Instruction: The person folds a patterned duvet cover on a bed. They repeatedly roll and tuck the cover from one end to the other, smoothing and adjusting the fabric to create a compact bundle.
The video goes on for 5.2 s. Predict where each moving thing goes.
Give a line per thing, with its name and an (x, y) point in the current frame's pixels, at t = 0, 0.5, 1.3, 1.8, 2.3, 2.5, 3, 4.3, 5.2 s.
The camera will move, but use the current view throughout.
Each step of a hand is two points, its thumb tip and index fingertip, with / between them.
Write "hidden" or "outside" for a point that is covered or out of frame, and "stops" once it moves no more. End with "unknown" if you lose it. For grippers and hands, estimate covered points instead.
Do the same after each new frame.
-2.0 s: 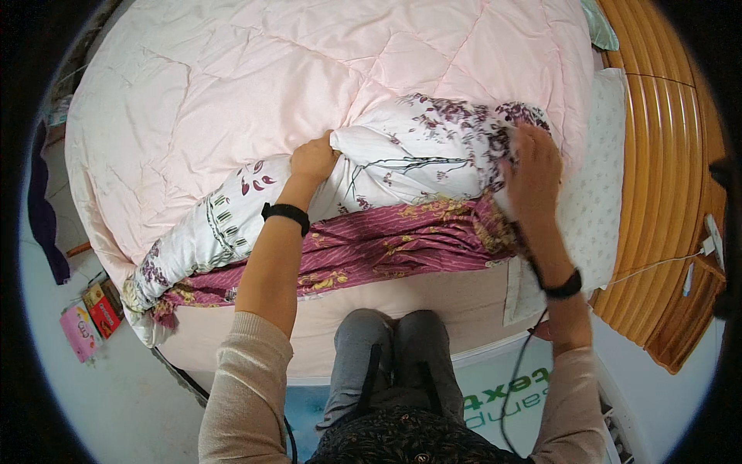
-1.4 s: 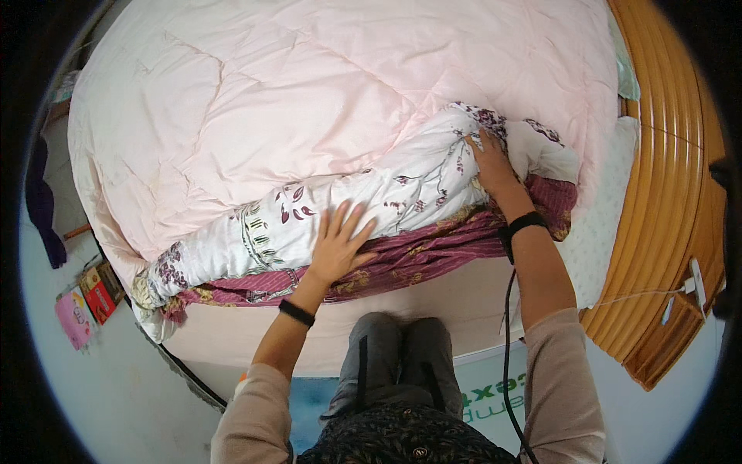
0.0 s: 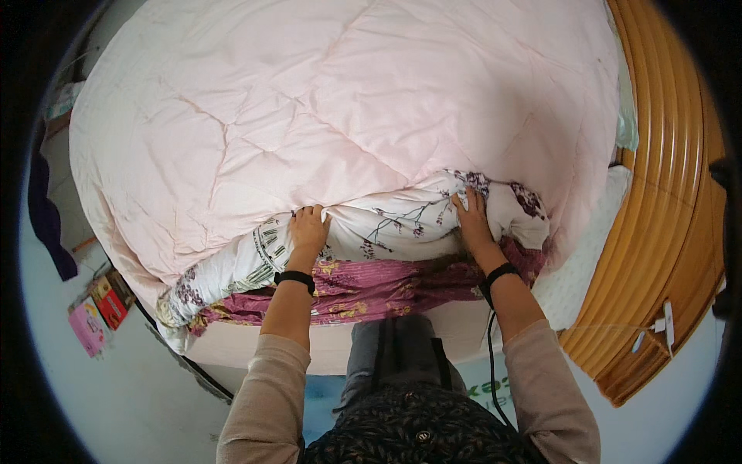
white and magenta floral duvet cover: (354, 249) (361, 248) (401, 244) (406, 244) (419, 251) (431, 275) (408, 263) (405, 255) (382, 253)
left hand: (329, 217)/(319, 210) (323, 216)/(313, 209) (427, 249)/(448, 228) (466, 230)/(492, 204) (449, 211)/(473, 178) (445, 206)/(475, 178) (447, 188)/(466, 165) (479, 244)/(511, 212) (450, 250)/(466, 226)
right hand: (465, 215)/(452, 194) (458, 222)/(448, 193) (462, 218)/(460, 194) (473, 238)/(514, 242) (508, 276)/(518, 248) (524, 296)/(529, 264) (539, 286)/(545, 276) (526, 232)/(516, 225) (520, 212)/(525, 191)

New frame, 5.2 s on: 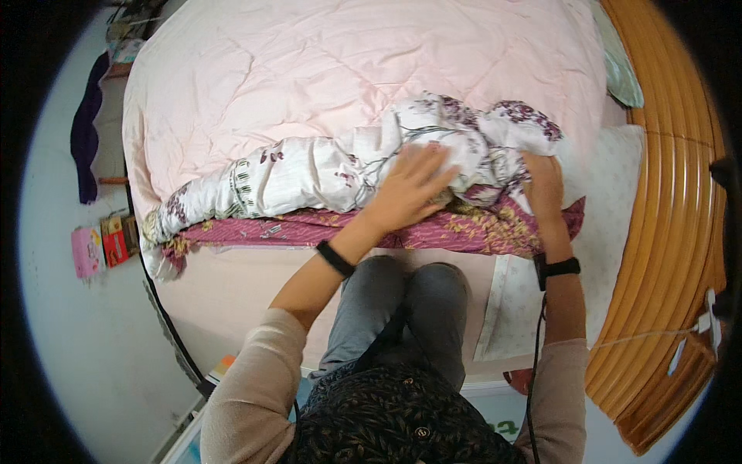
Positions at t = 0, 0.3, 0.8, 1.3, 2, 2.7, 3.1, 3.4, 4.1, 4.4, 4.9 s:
white and magenta floral duvet cover: (354, 191) (353, 184) (339, 184) (302, 190) (278, 196) (263, 198) (238, 201) (234, 199) (236, 206) stops
left hand: (431, 203)/(443, 164) (322, 175)/(313, 141) (323, 172)/(304, 145) (262, 176)/(256, 151) (270, 163)/(258, 146) (242, 292)/(241, 286) (201, 200)/(183, 177) (205, 192)/(190, 169) (213, 197)/(204, 169) stops
right hand: (521, 179)/(522, 149) (518, 175)/(523, 139) (392, 150)/(374, 119) (406, 152)/(396, 126) (303, 176)/(281, 145) (272, 123)/(262, 108) (279, 126)/(271, 111) (285, 133)/(273, 117) (304, 157)/(289, 127) (301, 152)/(283, 128) (305, 149)/(291, 126)

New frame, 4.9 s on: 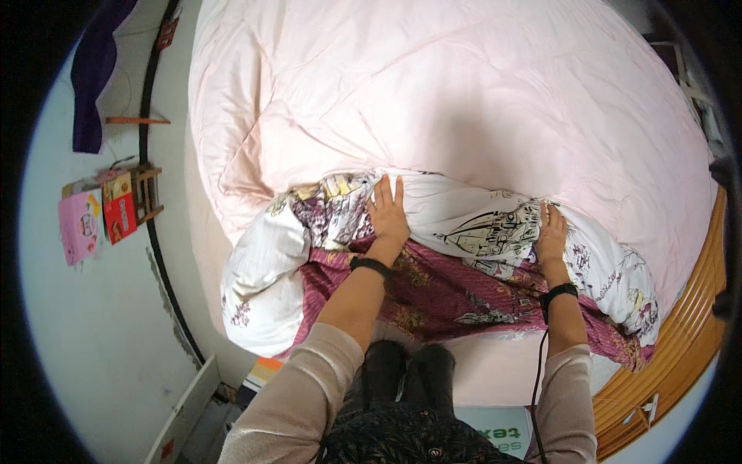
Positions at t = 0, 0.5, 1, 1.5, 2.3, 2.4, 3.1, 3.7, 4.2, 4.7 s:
white and magenta floral duvet cover: (435, 253) (431, 251) (434, 242) (420, 238) (418, 232) (407, 235) (350, 245) (342, 239) (356, 201) (358, 207)
left hand: (398, 218)/(396, 177) (399, 215)/(396, 172) (409, 215)/(408, 177) (391, 249)/(383, 230) (372, 293)/(369, 287) (357, 290)/(355, 283) (194, 260)/(200, 242) (295, 231)/(263, 233) (269, 225)/(261, 219) (300, 174)/(259, 170)
right hand: (545, 230)/(544, 201) (542, 236)/(548, 202) (446, 217)/(450, 180) (430, 195)/(406, 174) (444, 152)/(445, 149) (438, 158)/(438, 151) (285, 189)/(305, 175) (281, 160)/(291, 168) (377, 47)/(369, 70) (331, 118)/(321, 136)

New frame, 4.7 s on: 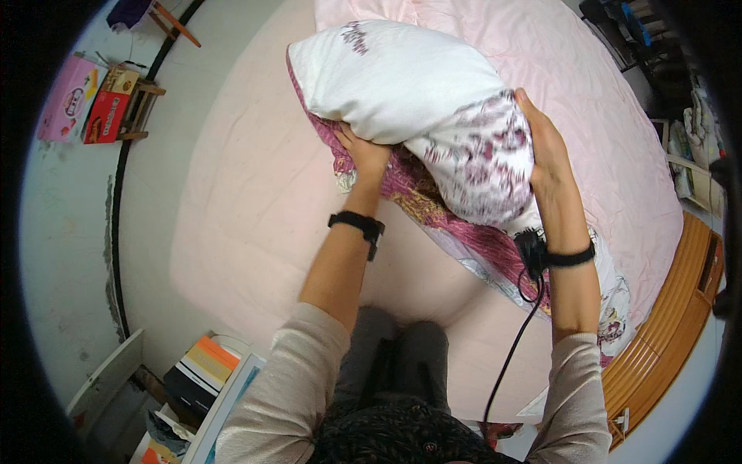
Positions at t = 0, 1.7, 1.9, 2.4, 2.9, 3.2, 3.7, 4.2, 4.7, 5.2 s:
white and magenta floral duvet cover: (470, 168) (470, 164) (468, 167) (478, 178) (495, 191) (492, 184) (491, 185) (502, 204) (503, 207) (522, 221)
left hand: (393, 128)/(349, 107) (409, 187)/(413, 163) (397, 173)/(398, 169) (407, 161)/(399, 146) (480, 131)/(510, 115) (475, 86)/(454, 75) (475, 83)/(472, 68) (492, 163)/(491, 123) (486, 144)/(481, 119) (521, 207)/(546, 177)
right hand: (517, 93)/(494, 99) (435, 65)/(431, 56) (434, 76)/(430, 66) (467, 134)/(518, 99) (498, 145)/(506, 129) (509, 180)/(518, 158) (524, 188)/(524, 157) (498, 208)/(518, 188) (537, 221)/(565, 205) (540, 194)/(552, 189)

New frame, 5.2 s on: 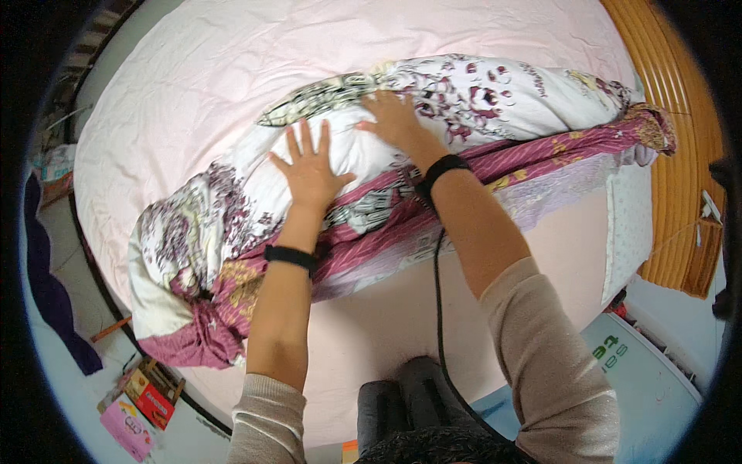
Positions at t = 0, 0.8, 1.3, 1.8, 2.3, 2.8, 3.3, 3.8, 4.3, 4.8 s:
white and magenta floral duvet cover: (371, 180) (404, 164) (400, 164) (409, 156) (429, 135) (470, 128) (505, 147) (487, 139) (484, 140) (476, 145)
left hand: (347, 176)/(323, 123) (325, 171)/(310, 127) (324, 178)/(311, 135) (325, 180)/(311, 153) (408, 157)/(418, 116) (404, 144)/(399, 86) (398, 144)/(385, 93) (380, 145)/(373, 95) (372, 151)/(364, 107) (371, 160)/(355, 114)
right hand: (356, 127)/(364, 97) (487, 89)/(471, 63) (475, 95)/(464, 72) (480, 105)/(464, 82) (466, 94)/(454, 73) (518, 90)/(527, 67) (625, 167)/(641, 162) (590, 144)/(600, 133) (577, 143)/(581, 139) (568, 150)/(568, 148)

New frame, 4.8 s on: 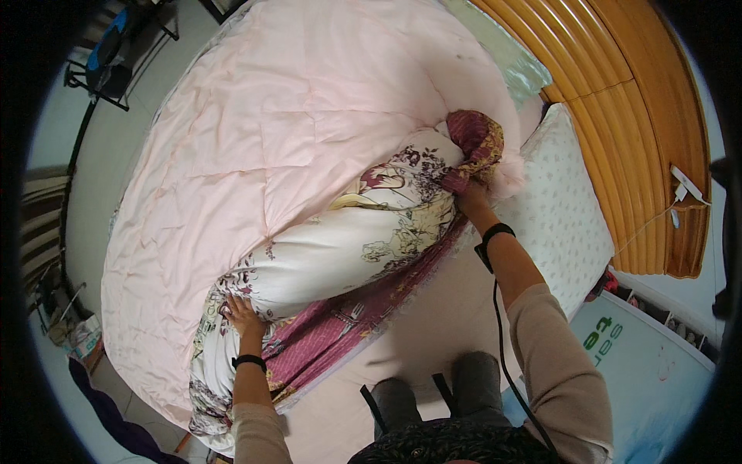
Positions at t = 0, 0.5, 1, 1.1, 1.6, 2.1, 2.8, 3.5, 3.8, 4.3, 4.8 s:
white and magenta floral duvet cover: (334, 273) (327, 262) (338, 255) (337, 254) (332, 248) (325, 233) (325, 248) (323, 233) (316, 232) (321, 218) (316, 236)
left hand: (268, 321)/(242, 294) (360, 283)/(366, 258) (360, 207)/(350, 180) (358, 207)/(348, 186) (306, 225)/(310, 204) (288, 165)/(279, 153) (286, 171)/(282, 159) (371, 166)/(371, 137) (342, 176)/(337, 143) (305, 118)/(286, 106) (368, 311)/(345, 299)
right hand: (457, 191)/(459, 185) (439, 188)/(439, 178) (459, 210)/(477, 181) (455, 210)/(470, 187) (492, 195)/(479, 174) (470, 152)/(469, 158) (451, 168)/(446, 170) (440, 154)/(432, 155) (454, 141)/(447, 145) (433, 144)/(434, 145) (457, 145)/(463, 139)

